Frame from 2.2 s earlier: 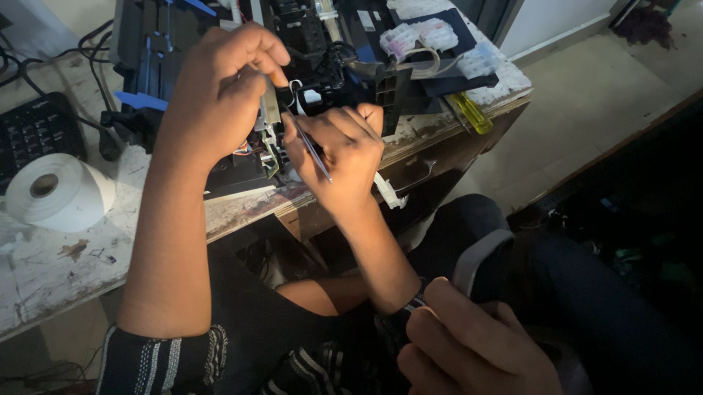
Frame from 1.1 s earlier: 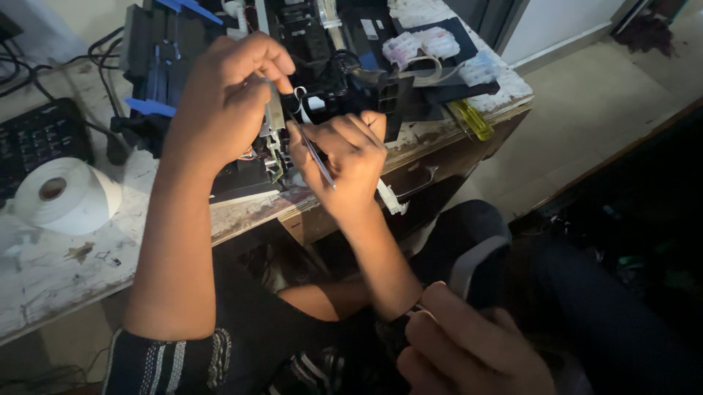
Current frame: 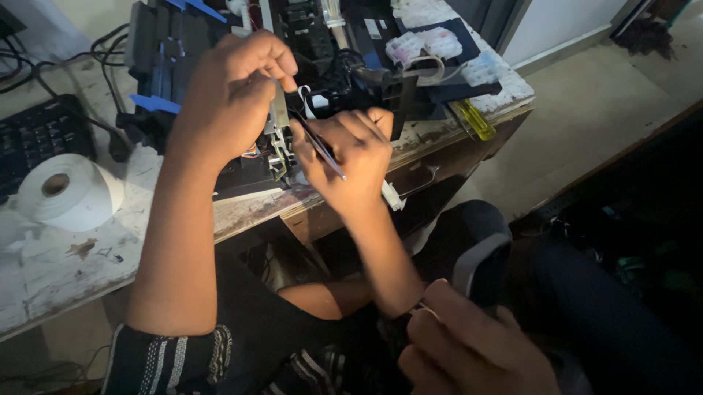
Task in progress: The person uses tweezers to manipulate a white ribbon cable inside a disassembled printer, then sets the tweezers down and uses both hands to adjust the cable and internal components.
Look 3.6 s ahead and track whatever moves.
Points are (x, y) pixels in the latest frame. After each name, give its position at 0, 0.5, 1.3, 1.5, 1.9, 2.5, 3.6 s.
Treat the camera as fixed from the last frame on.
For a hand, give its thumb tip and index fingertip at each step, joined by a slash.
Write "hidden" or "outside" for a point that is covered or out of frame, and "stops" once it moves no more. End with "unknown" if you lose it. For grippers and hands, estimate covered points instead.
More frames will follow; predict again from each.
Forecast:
metal tweezers: (320, 147) (361, 166) (379, 178) (366, 174) (339, 58) outside (304, 5)
black smartphone in grey case: (481, 267) (481, 267) (481, 267) (438, 256) (284, 291) (109, 254) (41, 244)
white ribbon cable: (309, 112) (325, 143) stops
left hand: (264, 78)/(288, 71) (215, 67)/(224, 67) (273, 367)/(290, 316) (247, 389)/(279, 319) (189, 351)/(265, 268) (7, 335)/(137, 229) outside/(75, 204)
right hand: (295, 128)/(307, 125) (336, 148)/(348, 145) (368, 174)/(379, 138) (357, 174)/(366, 137) (295, 42)/(316, 3) (278, 3)/outside (287, 18)/(284, 3)

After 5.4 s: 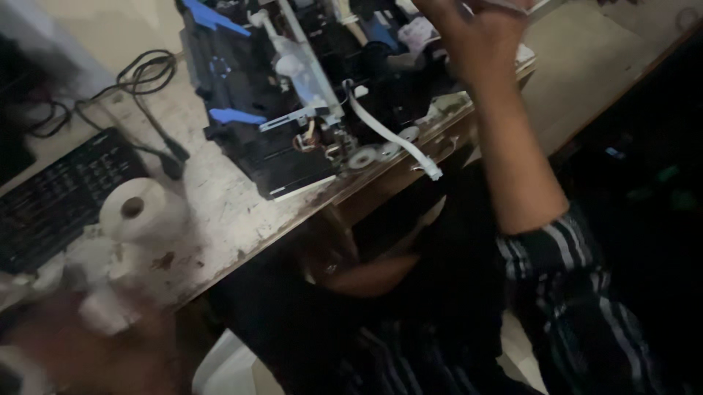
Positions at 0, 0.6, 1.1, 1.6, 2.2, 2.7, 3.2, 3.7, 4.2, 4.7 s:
metal tweezers: (497, 5) (533, 108) (465, 139) (394, 171) (403, 156) (368, 87) (335, 22) hidden hidden hidden
disassembled black printer: (324, 64) (324, 64) (326, 60) (296, 58) (304, 70) (288, 80) (259, 46) stops
white ribbon cable: (387, 132) (387, 132) (387, 132) (387, 132) (387, 132) (387, 132) (387, 132) (268, 192) (262, 195) (263, 202)
left hand: (134, 300)/(47, 306) (276, 199)/(215, 186) (251, 158)/(202, 140) (149, 109)/(151, 83) (95, 64)/(98, 55) (111, 43)/(94, 18) (177, 93)/(170, 84) (192, 107)/(192, 94) (204, 112)/(203, 100) (205, 116)/(207, 103)
right hand: (428, 3)/outside (515, 91)/(500, 88) (444, 127)/(441, 131) (376, 168)/(369, 130) (384, 174)/(377, 139) (450, 56)/(456, 40) unknown

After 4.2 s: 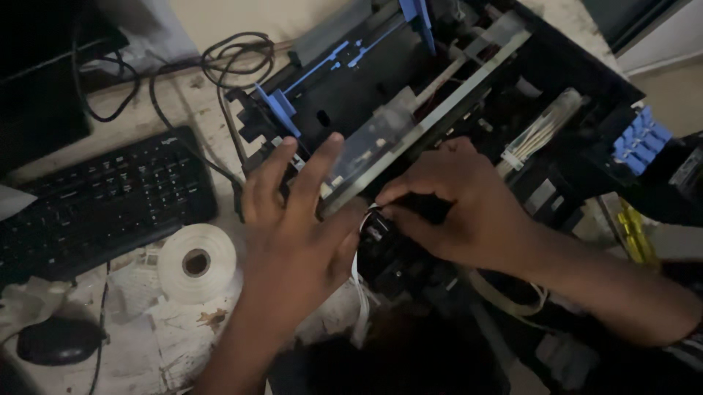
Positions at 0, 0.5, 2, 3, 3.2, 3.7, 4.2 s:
white ribbon cable: (356, 269) (355, 278) (357, 280) (357, 279) (358, 281) stops
left hand: (353, 227)/(358, 213) (350, 227)/(359, 213) (354, 229)/(356, 219) (362, 234)/(359, 217) (367, 234)/(358, 217) (379, 226)/(355, 217) (378, 225)/(356, 216)
right hand: (390, 220)/(382, 204) (388, 224)/(386, 210) (391, 231)/(386, 213) (396, 224)/(391, 211) (399, 226)/(391, 217) (412, 235)/(388, 226) (408, 244)/(388, 225)

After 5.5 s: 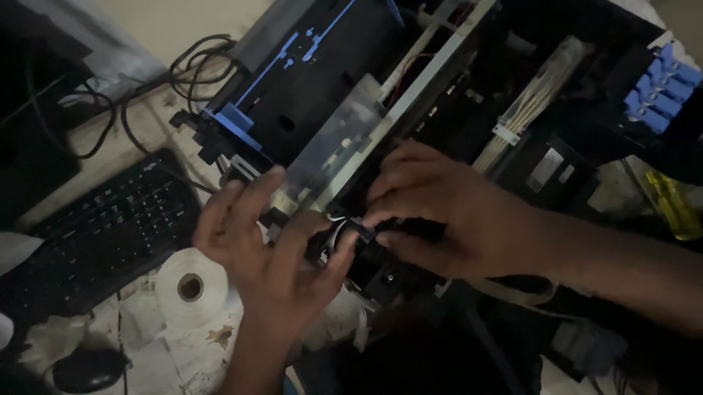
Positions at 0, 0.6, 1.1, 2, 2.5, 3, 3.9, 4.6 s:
white ribbon cable: (341, 263) (334, 244) (341, 264) (331, 251) (330, 258) (347, 317) (347, 317) (300, 292)
black printhead carriage: (390, 255) (390, 255) (390, 255) (390, 255) (390, 255) (390, 255) (390, 255) (404, 219)
left hand: (351, 225)/(318, 222) (347, 222)/(318, 225) (325, 230)/(334, 222) (337, 230)/(324, 231) (347, 231)/(316, 230) (329, 250)/(312, 231) (377, 348)/(340, 327) (305, 326)/(295, 301)
right hand: (380, 250)/(366, 232) (377, 241)/(359, 218) (377, 232)/(368, 217) (382, 230)/(362, 230) (376, 239)/(365, 241) (398, 215)/(384, 229) (517, 327)/(535, 300) (376, 226)/(405, 120)

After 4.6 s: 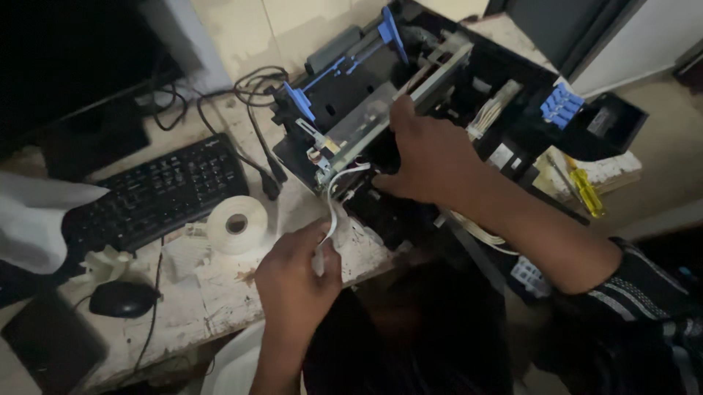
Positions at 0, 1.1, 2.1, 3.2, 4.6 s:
white ribbon cable: (331, 206) (407, 171) (413, 151) (431, 146) (424, 157)
black printhead carriage: (401, 181) (474, 111) (472, 100) (478, 99) (492, 93)
left hand: (327, 246)/(323, 221) (383, 198)/(378, 177) (384, 194)/(377, 163) (388, 184)/(394, 149) (398, 127)/(414, 116)
right hand: (381, 183)/(404, 106) (449, 113)/(483, 60) (457, 128)/(486, 59) (459, 125)/(487, 58) (437, 131)/(413, 128)

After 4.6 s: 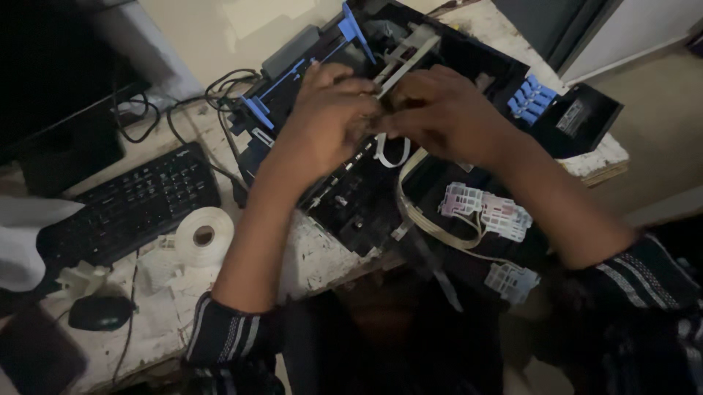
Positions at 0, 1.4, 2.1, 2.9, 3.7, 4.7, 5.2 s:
white ribbon cable: (388, 160) (406, 154) (406, 155) (414, 150) (405, 149) (404, 154) (405, 157)
left hand: (362, 129)/(376, 117) (326, 94)/(361, 84) (334, 100)/(356, 85) (347, 94)/(353, 77) (360, 99)/(361, 85) stops
right hand: (401, 132)/(372, 131) (414, 153)/(410, 148) (420, 145)/(411, 150) (404, 133)/(416, 107) (392, 123)/(398, 115) (396, 119)/(402, 114) (393, 116)/(403, 113)

